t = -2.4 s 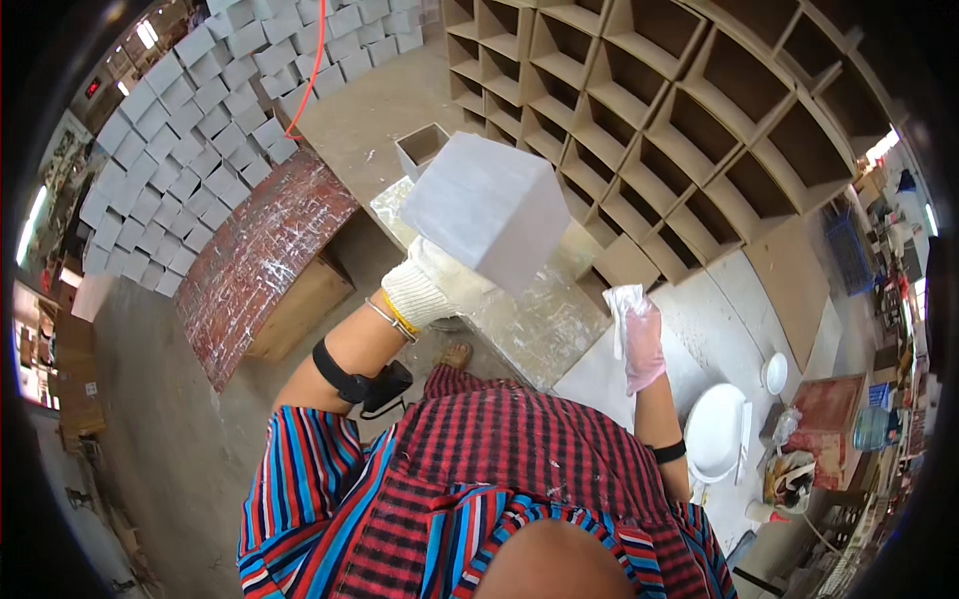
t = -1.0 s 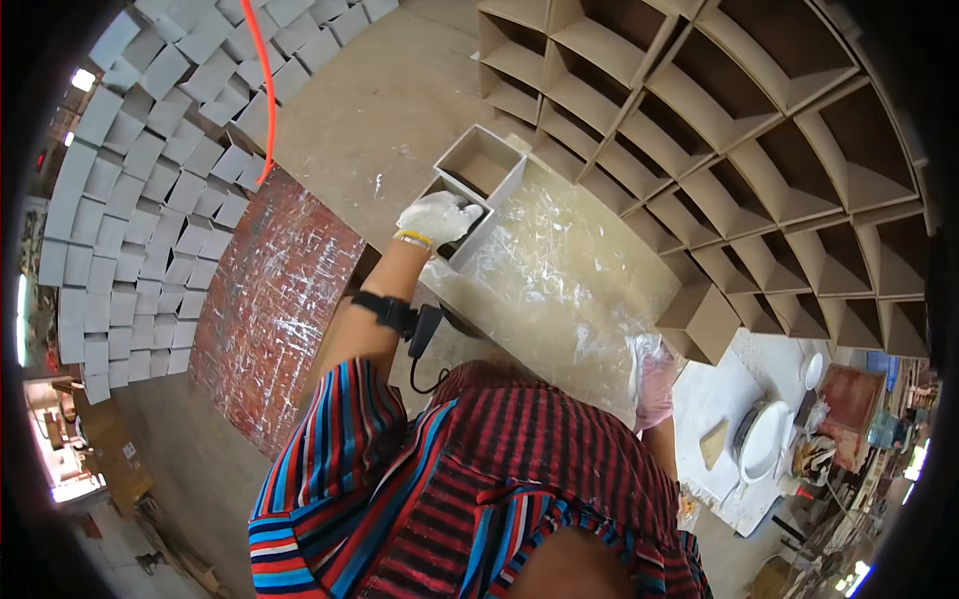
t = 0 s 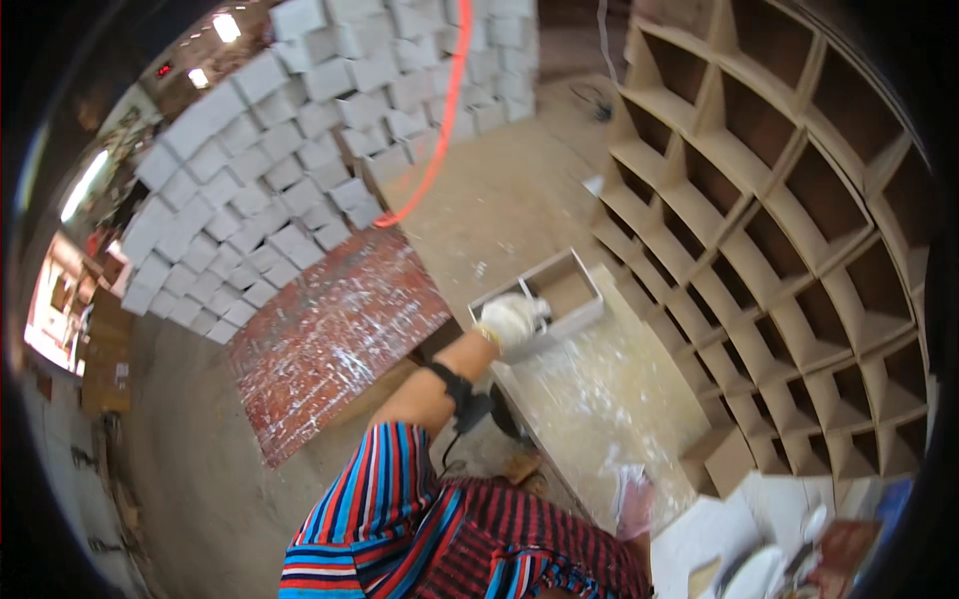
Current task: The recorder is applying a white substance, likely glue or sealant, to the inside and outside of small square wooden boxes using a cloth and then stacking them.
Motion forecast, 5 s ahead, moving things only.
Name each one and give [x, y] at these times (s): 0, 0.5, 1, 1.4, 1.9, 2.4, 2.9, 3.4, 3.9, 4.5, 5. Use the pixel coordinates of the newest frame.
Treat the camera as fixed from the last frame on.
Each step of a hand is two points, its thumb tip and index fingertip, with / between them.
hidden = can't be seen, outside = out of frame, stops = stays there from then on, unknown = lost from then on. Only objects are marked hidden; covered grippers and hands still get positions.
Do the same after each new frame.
white-coated square wooden box: [505, 320] [279, 377] [134, 328] [114, 285] [119, 228] [121, 221] [117, 222] [118, 220] [114, 224] [122, 221] [98, 233]
white-coated square wooden box: [563, 294] [293, 319] [131, 279] [110, 240] [126, 194] [133, 190] stops
white-stained cloth: [625, 482] [530, 423] [364, 365] [365, 349] [336, 332] [341, 335] [332, 336] [317, 335] [326, 338] hidden hidden
left hand: [543, 319]/[545, 319] [284, 357]/[289, 343] [131, 306]/[134, 299] [105, 266]/[106, 260] [110, 212]/[116, 207] [116, 207]/[121, 204] [113, 205]/[119, 201] [112, 202]/[123, 196] [114, 206]/[111, 204] [115, 207]/[117, 206] [96, 219]/[98, 214]
right hand: [628, 474]/[631, 465] [528, 416]/[522, 409] [357, 359]/[361, 354] [365, 347]/[365, 345] [332, 333]/[336, 331] [335, 337]/[346, 328] [325, 337]/[337, 330] [312, 333]/[321, 327] [317, 339]/[327, 331] [310, 335]/[321, 330] [308, 338]/[318, 333]

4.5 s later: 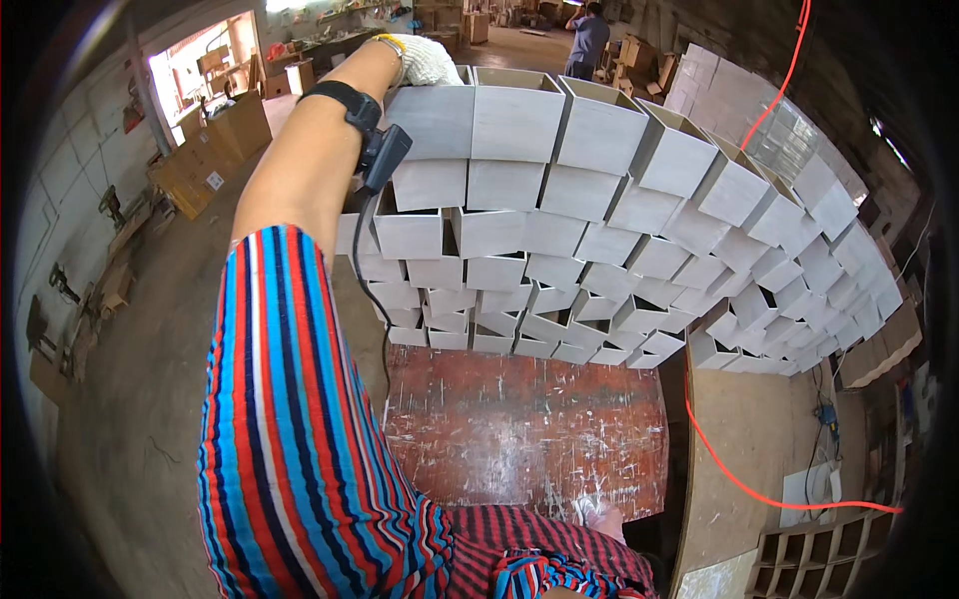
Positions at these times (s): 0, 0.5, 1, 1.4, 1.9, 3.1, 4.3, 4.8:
white-coated square wooden box: [430, 117] [369, 85] [331, 164] [352, 171] [355, 172] hidden hidden hidden
left hand: [443, 86]/[437, 85] [392, 61]/[395, 56] [342, 140]/[346, 135] [367, 152]/[369, 144] [365, 155]/[370, 153] [638, 560]/[650, 545] outside outside
right hand: [588, 506]/[595, 502] [582, 506]/[588, 501] [569, 501]/[575, 494] [575, 505]/[579, 497] [571, 504]/[578, 496] outside outside unknown

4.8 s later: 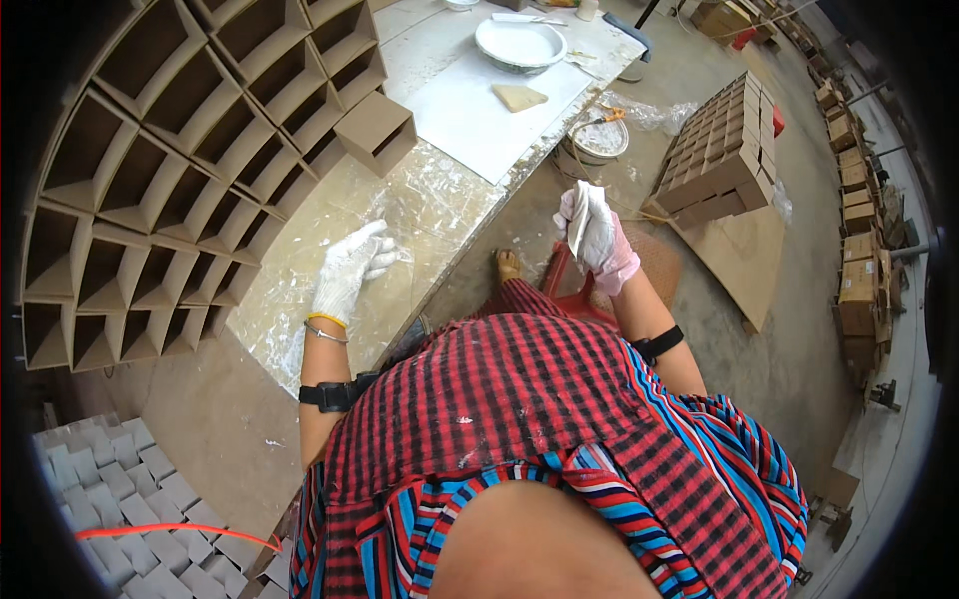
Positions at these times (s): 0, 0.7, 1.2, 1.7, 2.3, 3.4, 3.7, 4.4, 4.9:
brown square wooden box: [375, 132] [375, 132] [371, 125] [435, 119] [434, 148] [429, 156] [427, 155] [433, 155] [431, 162]
white-stained cloth: [586, 219] [528, 41] [526, 41] [526, 54] [423, 132] [413, 139] [420, 134] [440, 168] [401, 142]
left hand: [376, 237]/[383, 227] [401, 161]/[391, 167] [388, 133]/[377, 136] [422, 148]/[415, 137] [420, 172]/[406, 169] [418, 178]/[403, 178] [420, 177]/[406, 175] [419, 179]/[405, 182] [420, 183]/[407, 186]
right hand: [585, 192]/[569, 196] [527, 41]/[530, 37] [527, 42]/[528, 37] [516, 50]/[515, 48] [429, 135]/[419, 127] [422, 143]/[408, 129] [427, 138]/[413, 127] [447, 169]/[431, 160] [415, 140]/[396, 130]

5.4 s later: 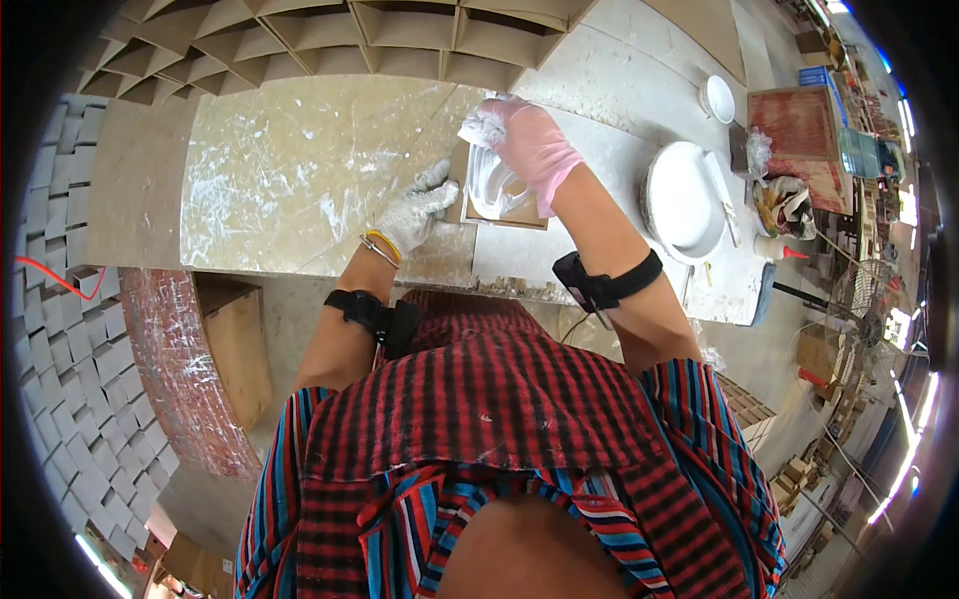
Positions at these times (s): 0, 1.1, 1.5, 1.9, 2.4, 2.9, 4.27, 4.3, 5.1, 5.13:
white-stained cloth: [482, 127] [551, 225] [546, 233] [533, 232] [544, 197] [532, 155] [499, 205] [498, 210] [532, 188] [536, 188]
right hand: [502, 138]/[490, 110] [559, 223]/[567, 193] [542, 236]/[551, 216] [540, 234]/[530, 212] [549, 209]/[556, 186] [524, 156]/[542, 136] [513, 214]/[491, 189] [516, 219]/[494, 196] [556, 197]/[532, 184] [551, 198]/[529, 183]

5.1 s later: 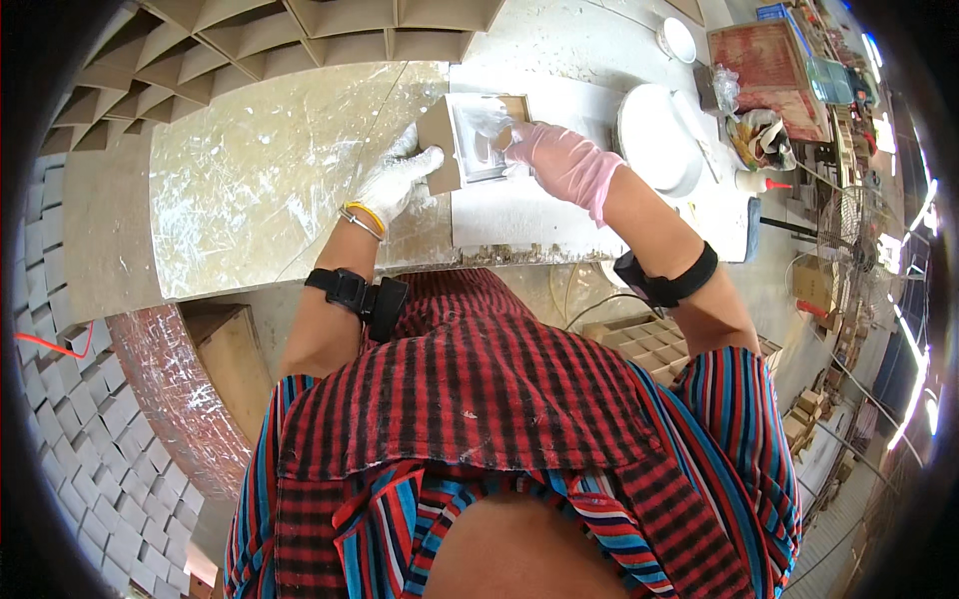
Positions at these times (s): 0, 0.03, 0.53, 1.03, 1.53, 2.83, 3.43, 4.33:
brown square wooden box: [475, 141] [476, 140] [482, 139] [483, 137] [486, 136] stops
white-stained cloth: [512, 144] [517, 143] [529, 125] [541, 142] [515, 110] [550, 136] [560, 150] [558, 141]
left hand: [440, 153]/[434, 126] [441, 153]/[434, 128] [444, 151]/[438, 129] [450, 145]/[445, 126] [451, 144]/[441, 124] [462, 139]/[455, 121] stops
right hand: [540, 150]/[512, 140] [535, 151]/[508, 139] [547, 129]/[539, 122] [559, 152]/[548, 141] [520, 112]/[515, 100] [559, 147]/[554, 131] [562, 150]/[567, 149] [558, 138]/[571, 132]

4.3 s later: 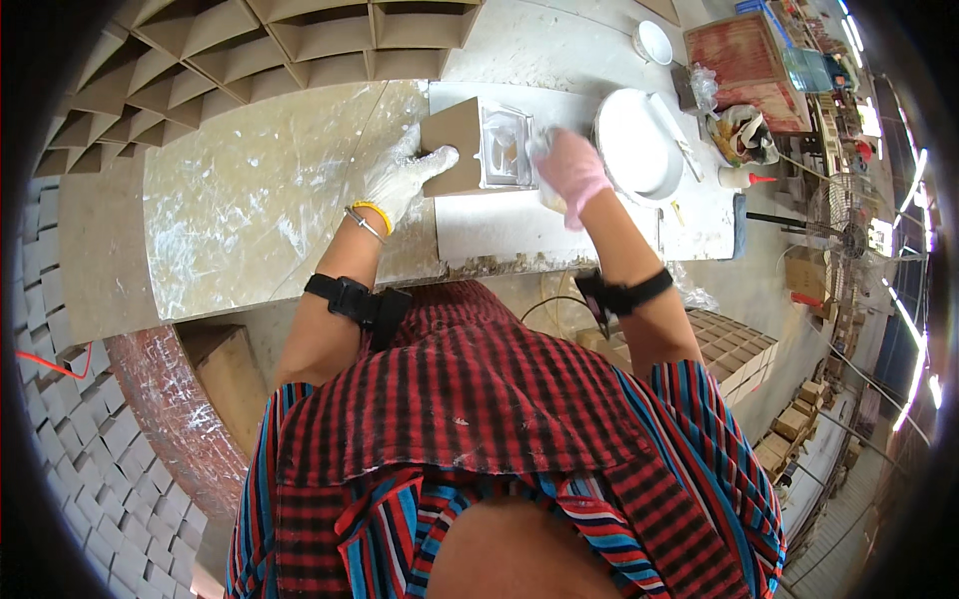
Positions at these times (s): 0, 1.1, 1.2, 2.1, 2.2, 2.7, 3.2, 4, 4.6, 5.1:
white-stained cloth: [541, 150] [545, 180] [540, 149] [544, 163] [545, 187] [491, 132] [481, 126] [492, 156] [499, 165] [460, 181]
right hand: [540, 147]/[553, 140] [547, 172]/[552, 169] [544, 159]/[552, 157] [544, 172]/[546, 152] [550, 186]/[549, 156] [496, 149]/[495, 116] [486, 136]/[484, 112] [504, 176]/[473, 155] [531, 177]/[491, 153] [484, 190]/[455, 171]

